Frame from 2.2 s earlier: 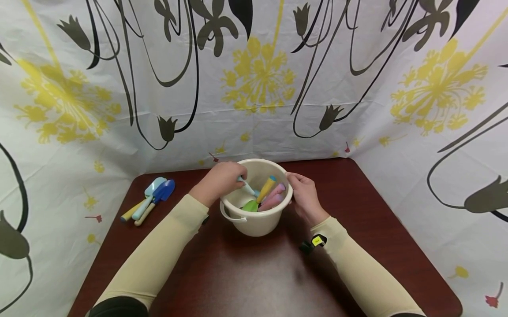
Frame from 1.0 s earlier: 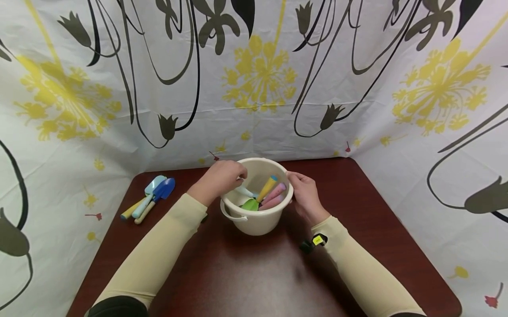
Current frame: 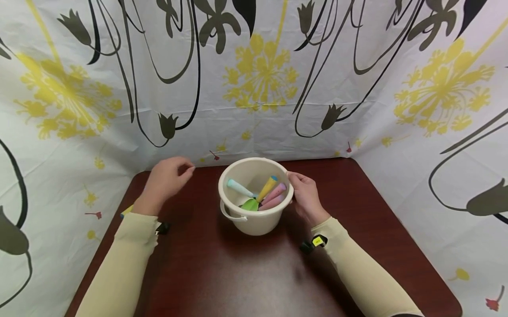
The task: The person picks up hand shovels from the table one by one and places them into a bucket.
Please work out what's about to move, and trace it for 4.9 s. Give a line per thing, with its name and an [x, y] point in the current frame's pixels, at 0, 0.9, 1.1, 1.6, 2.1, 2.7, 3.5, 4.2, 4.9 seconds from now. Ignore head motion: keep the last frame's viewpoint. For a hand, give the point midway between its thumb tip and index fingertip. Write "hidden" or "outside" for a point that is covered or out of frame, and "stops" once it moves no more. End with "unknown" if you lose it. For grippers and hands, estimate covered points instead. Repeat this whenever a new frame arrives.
light blue hand shovel: [149, 196] [149, 196] [149, 195] [149, 194] [148, 194] [140, 191] [135, 192] [132, 187] [159, 171]
left hand: [197, 169] [145, 202] [143, 207] [144, 207] [140, 205] [131, 197] [127, 191] [119, 185] [143, 170]

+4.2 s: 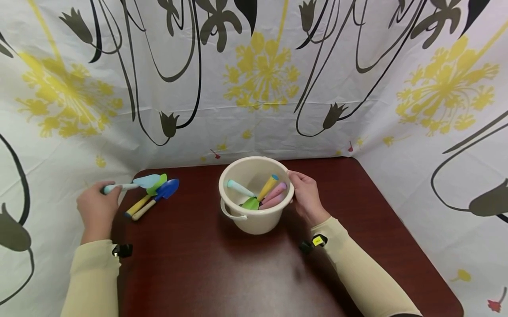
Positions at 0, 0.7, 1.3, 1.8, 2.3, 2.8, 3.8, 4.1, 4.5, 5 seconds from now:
light blue hand shovel: [133, 185] [160, 169] [183, 167] [204, 165] [224, 170] [235, 173] [244, 179] [245, 181] [246, 182] [249, 185]
left hand: [120, 184] [144, 169] [167, 165] [186, 161] [209, 165] [225, 166] [239, 170] [242, 171] [244, 171] [248, 174]

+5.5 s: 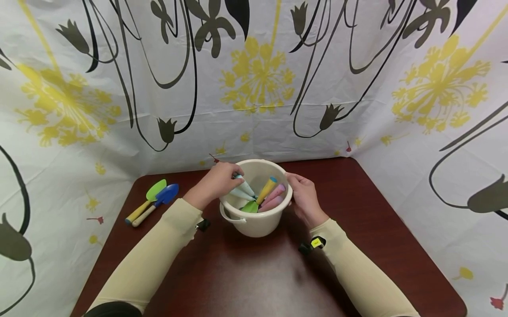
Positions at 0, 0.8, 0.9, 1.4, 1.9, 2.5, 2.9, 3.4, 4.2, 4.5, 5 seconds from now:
left hand: [249, 178] [242, 171] [240, 169] [224, 167] [185, 176] [158, 196] [152, 206] [146, 213] stops

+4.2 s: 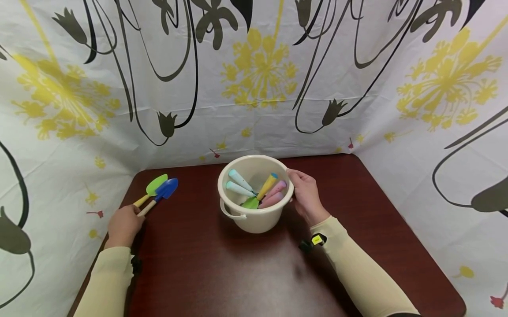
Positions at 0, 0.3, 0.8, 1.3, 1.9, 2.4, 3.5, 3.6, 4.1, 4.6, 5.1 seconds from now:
dark blue shovel with wooden handle: [156, 200] [158, 199] [158, 200] [159, 199] [165, 196] [171, 192] [175, 174] [174, 172] [189, 167] [211, 174] [224, 183]
left hand: [144, 216] [145, 215] [145, 212] [144, 207] [143, 200] [145, 192] [141, 167] [140, 165] [158, 155] [187, 155] [208, 162]

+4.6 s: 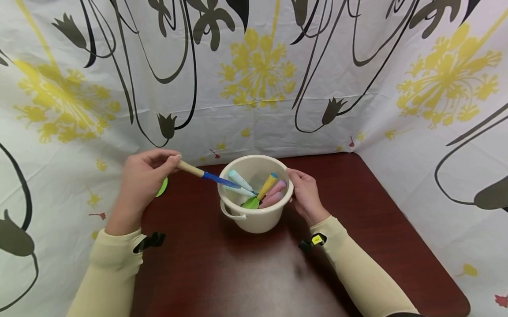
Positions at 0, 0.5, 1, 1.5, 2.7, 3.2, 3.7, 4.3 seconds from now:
dark blue shovel with wooden handle: [204, 174] [217, 184] [226, 189] [231, 194] [237, 195] [239, 198] [242, 201] [243, 204]
left hand: [185, 156] [207, 163] [219, 174] [230, 181] [234, 188] [238, 193] [247, 200] [248, 198]

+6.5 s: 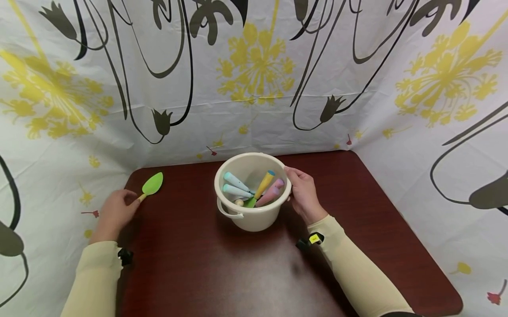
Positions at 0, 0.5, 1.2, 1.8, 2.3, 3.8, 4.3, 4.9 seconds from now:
green shovel with yellow handle: [144, 195] [143, 196] [145, 195] [143, 194] [142, 193] [153, 180] [156, 171] [179, 166]
left hand: [142, 199] [133, 206] [134, 206] [132, 202] [132, 200] [139, 184] [144, 176] [156, 166]

